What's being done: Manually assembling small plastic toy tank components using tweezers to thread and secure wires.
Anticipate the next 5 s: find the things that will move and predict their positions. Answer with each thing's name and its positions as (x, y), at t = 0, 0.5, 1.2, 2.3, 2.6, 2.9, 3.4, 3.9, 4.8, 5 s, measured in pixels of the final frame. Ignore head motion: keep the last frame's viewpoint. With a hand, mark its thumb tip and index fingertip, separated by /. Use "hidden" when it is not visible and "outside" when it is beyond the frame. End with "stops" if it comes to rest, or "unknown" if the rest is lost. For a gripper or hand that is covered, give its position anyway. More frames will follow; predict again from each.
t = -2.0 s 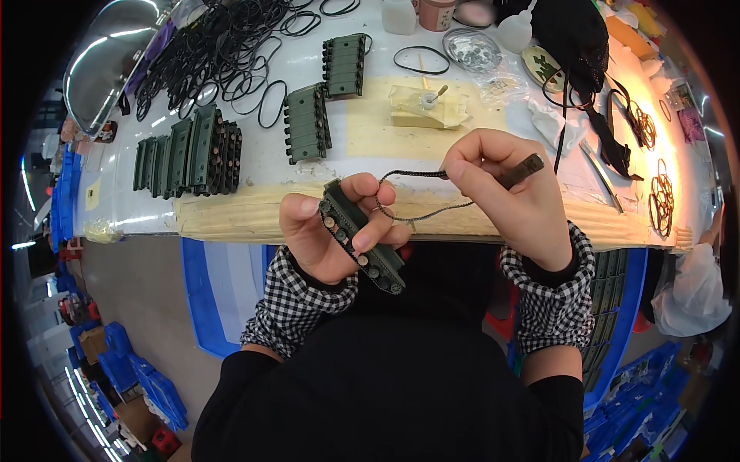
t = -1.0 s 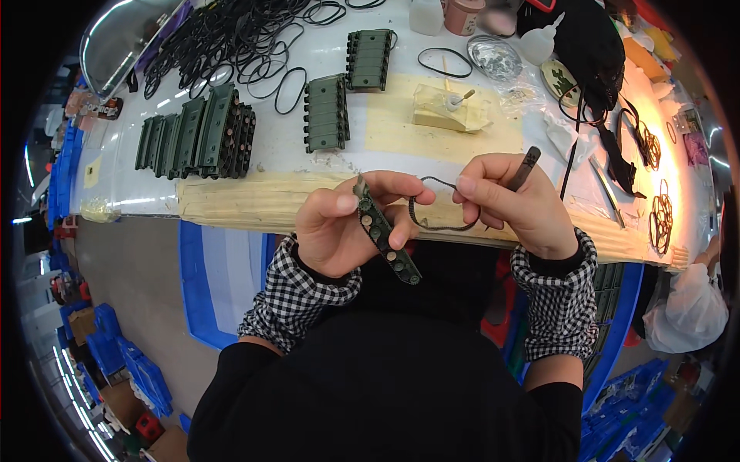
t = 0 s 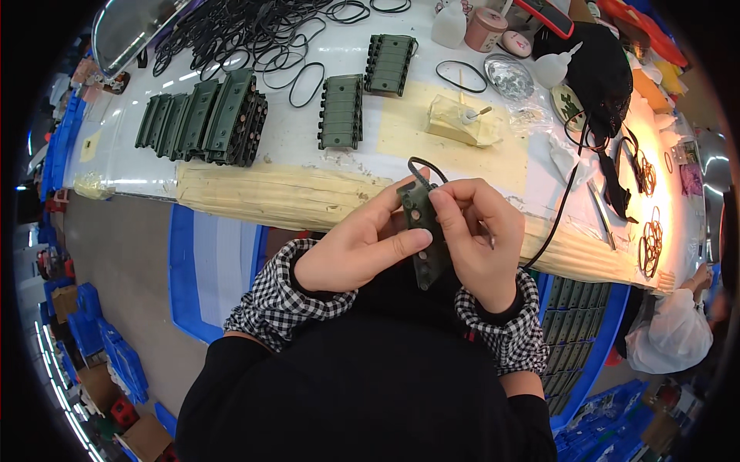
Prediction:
green toy tank chassis: (423, 231) (410, 203) (408, 192) (410, 192) (408, 192) (400, 192) (417, 234) (405, 235) (407, 243) (406, 244)
black rubber track loop: (428, 173) (419, 165) (431, 162) (443, 161) (445, 163) (432, 170) (443, 218) (439, 223) (439, 232) (438, 234)
metal tweezers: (525, 220) (480, 219) (495, 210) (486, 215) (457, 233) (463, 276) (504, 217) (495, 240) (502, 248) (503, 249)
left hand: (426, 239)/(426, 174) (426, 229)/(394, 147) (431, 219)/(394, 145) (427, 216)/(397, 143) (428, 211)/(394, 139) (411, 204)/(383, 134) (418, 247)/(433, 175) (404, 196)/(441, 201) (418, 206)/(447, 210) (415, 208)/(445, 207)
right hand: (437, 201)/(442, 200) (433, 186)/(433, 186) (442, 184)/(444, 188) (436, 189)/(444, 199) (433, 199)/(443, 208) (441, 211)/(444, 200) (453, 187)/(443, 161) (446, 204)/(450, 191) (450, 210)/(450, 196) (448, 209)/(448, 198)

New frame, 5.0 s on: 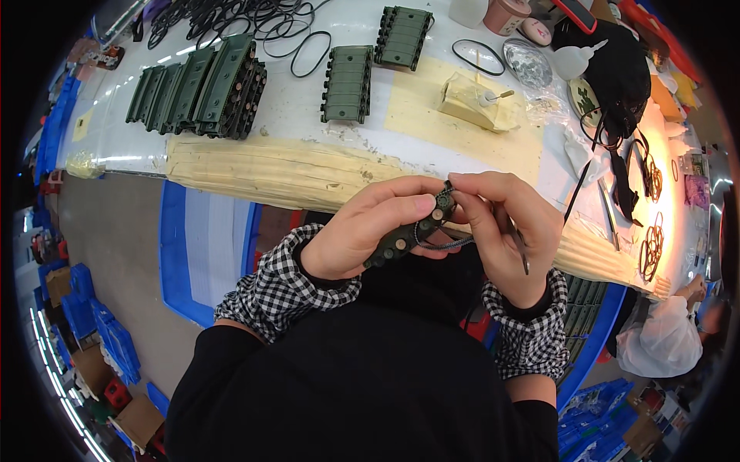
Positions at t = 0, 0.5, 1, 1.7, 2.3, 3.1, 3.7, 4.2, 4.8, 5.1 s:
green toy tank chassis: (412, 229) (416, 233) (419, 230) (417, 241) (424, 244) (418, 246) (420, 250) (423, 248) (426, 245) (417, 252)
black rubber track loop: (447, 221) (445, 226) (443, 231) (447, 235) (451, 244) (447, 245) stops
metal tweezers: (517, 243) (513, 249) (520, 252) (517, 255) (517, 265) (507, 273) (502, 279) (505, 278) (501, 281) (501, 285)
left hand: (425, 191)/(454, 192) (434, 198)/(460, 198) (435, 212)/(457, 195) (438, 210)/(465, 201) (444, 220)/(466, 203) (440, 224)/(464, 207) (442, 230)/(463, 209) (440, 237)/(460, 214) (442, 238)/(458, 214) (442, 226)/(465, 212)
right hand: (460, 195)/(462, 183) (465, 198)/(468, 190) (463, 205)/(466, 193) (467, 207)/(472, 201) (472, 216)/(475, 208) (468, 219)/(469, 211) (466, 227)/(465, 214) (467, 224)/(470, 218) (469, 232)/(470, 221) (471, 232)/(470, 218)

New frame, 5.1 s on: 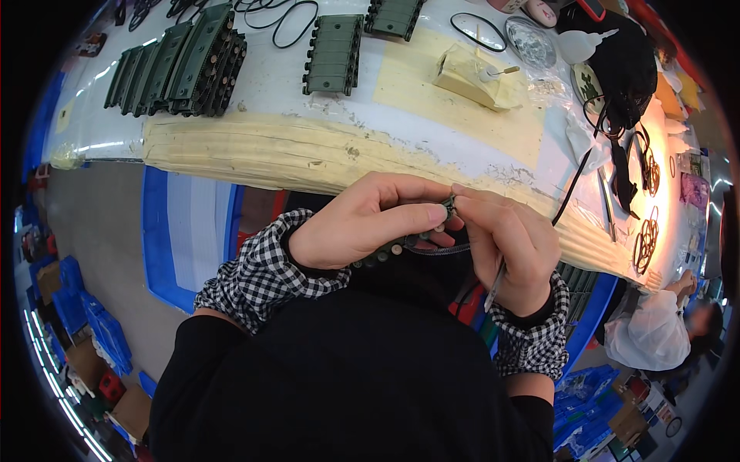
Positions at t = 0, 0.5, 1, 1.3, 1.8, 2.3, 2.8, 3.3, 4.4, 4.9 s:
green toy tank chassis: (407, 237) (412, 238) (415, 232) (414, 234) (416, 222) (419, 214) (420, 214) (400, 167) (403, 149) (402, 152)
black rubber track loop: (442, 236) (447, 236) (449, 235) (447, 237) (442, 229) (441, 220) (439, 219) (433, 167) (417, 153) (426, 153)
metal tweezers: (498, 275) (508, 267) (508, 266) (504, 268) (486, 267) (495, 257) (496, 256) (476, 260) (454, 242) (447, 265)
left hand: (436, 209)/(460, 193) (437, 207)/(460, 180) (441, 204)/(461, 169) (437, 214)/(460, 174) (435, 193)/(452, 153) (434, 186)/(435, 122) (432, 183)/(441, 143) (406, 128)/(413, 112) (408, 106)/(409, 94) (411, 109)/(415, 96)
right hand: (467, 217)/(467, 202) (468, 210)/(473, 196) (466, 204)/(474, 194) (464, 207)/(469, 198) (458, 196)/(463, 181) (460, 188)/(461, 168) (451, 192)/(455, 172) (444, 202)/(445, 189) (412, 210)/(422, 204) (437, 214)/(434, 195)

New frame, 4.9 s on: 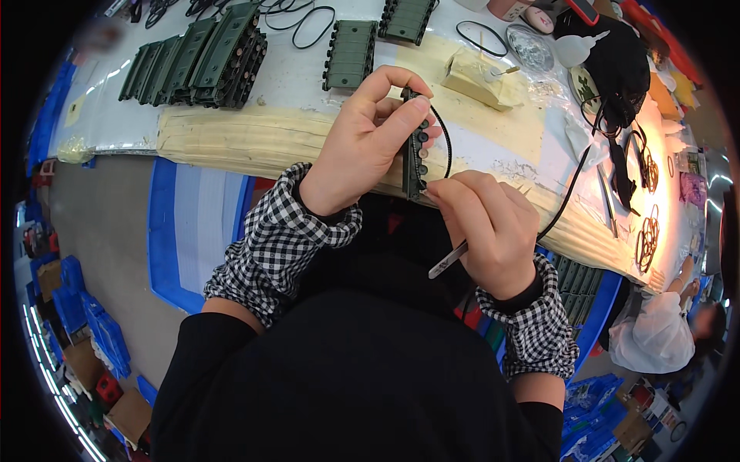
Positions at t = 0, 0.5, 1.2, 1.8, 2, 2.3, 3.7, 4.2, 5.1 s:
metal tweezers: (458, 252) (475, 234) (473, 226) (453, 238) (452, 241) (439, 258) (471, 231) (482, 220) (485, 198)
left hand: (423, 104)/(426, 95) (424, 111)/(427, 97) (425, 110)/(429, 96) (426, 105)/(427, 94) (434, 105)/(434, 92) (438, 110)/(435, 96) (428, 108)/(426, 93) (425, 109)/(428, 92) (423, 111)/(427, 93)
right hand: (448, 204)/(445, 184) (435, 204)/(440, 192) (429, 203)/(435, 194) (425, 205)/(432, 197) (424, 206)/(430, 200) (415, 211)/(422, 207) (421, 201)/(430, 195) (439, 187)/(431, 187) (428, 186)/(430, 191)

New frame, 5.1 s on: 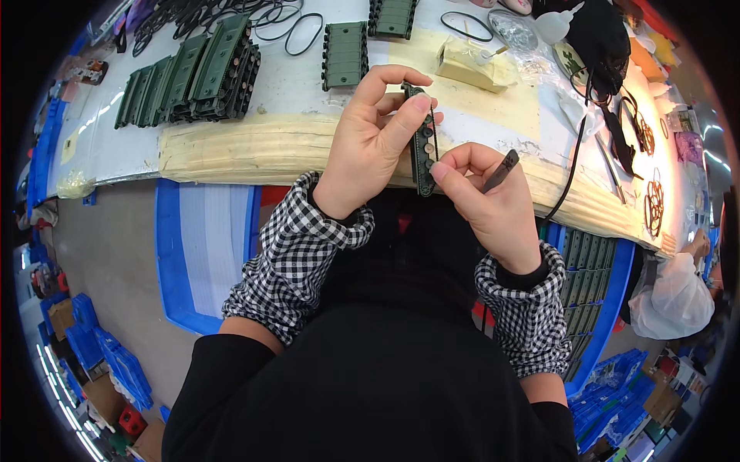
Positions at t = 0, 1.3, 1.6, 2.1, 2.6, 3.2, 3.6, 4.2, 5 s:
green toy tank chassis: (422, 140) (421, 125) (431, 151) (452, 177) (466, 141) (463, 145) (460, 146) (457, 153) (449, 169)
black rubber track loop: (431, 139) (430, 124) (438, 153) (459, 179) (475, 143) (471, 147) (468, 148) (466, 155) (455, 178)
metal tweezers: (495, 177) (510, 172) (533, 167) (546, 158) (594, 173) (549, 157) (540, 157) (554, 154) (536, 107)
left hand: (423, 99)/(424, 82) (414, 81)/(420, 64) (434, 108)/(429, 62) (466, 146)/(469, 106) (473, 118)/(466, 78) (462, 118)/(460, 81) (459, 121)/(456, 84) (460, 124)/(460, 85) (468, 137)/(465, 81)
right hand: (437, 172)/(440, 177) (474, 146)/(452, 166) (489, 135)/(473, 129) (490, 138)/(479, 123) (662, 176)/(569, 113) (503, 144)/(519, 119) (496, 141)/(505, 119) (532, 133)/(528, 116) (501, 131)/(509, 105)

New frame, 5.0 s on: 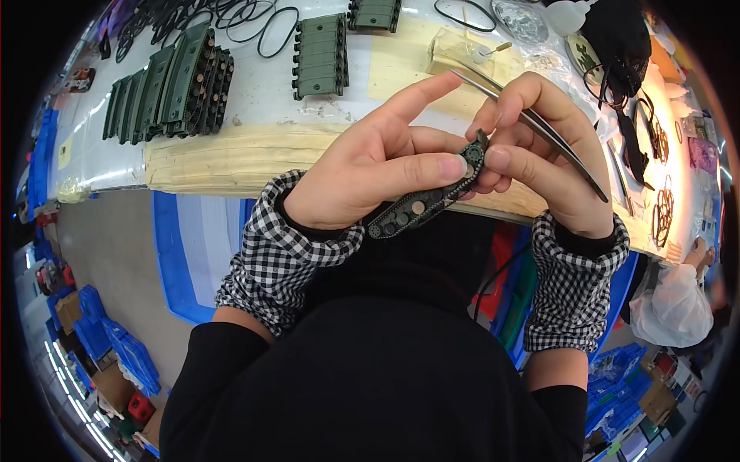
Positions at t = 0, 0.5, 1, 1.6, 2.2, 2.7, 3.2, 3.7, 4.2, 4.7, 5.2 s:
green toy tank chassis: (429, 193) (420, 204) (425, 169) (435, 181) (440, 184) (441, 182) (441, 180) (441, 182) (441, 180) (429, 100) (437, 77)
black rubber track loop: (436, 204) (425, 214) (433, 172) hidden hidden hidden hidden hidden hidden hidden hidden
metal tweezers: (538, 125) (524, 143) (511, 183) (523, 218) (533, 214) (548, 221) (521, 236) (523, 250) (515, 246) (596, 176) (567, 122)
left hand: (451, 160)/(456, 83) (444, 181)/(465, 92) (415, 176)/(426, 147) (434, 186)/(433, 164) (436, 196)/(434, 177) (442, 192)/(431, 174) (439, 194)/(433, 175) (443, 196)/(433, 172) (438, 191)/(435, 172) (414, 119)/(415, 92) (426, 97)/(427, 70)
right hand: (492, 153)/(505, 120) (478, 170)/(477, 141) (486, 158)/(477, 138) (491, 207)/(486, 186) (491, 201)/(484, 190) (491, 205)/(495, 191) (474, 210)/(480, 198) (474, 219)/(483, 200) (472, 211)/(480, 196) (586, 120)/(574, 108) (529, 52)/(537, 48)

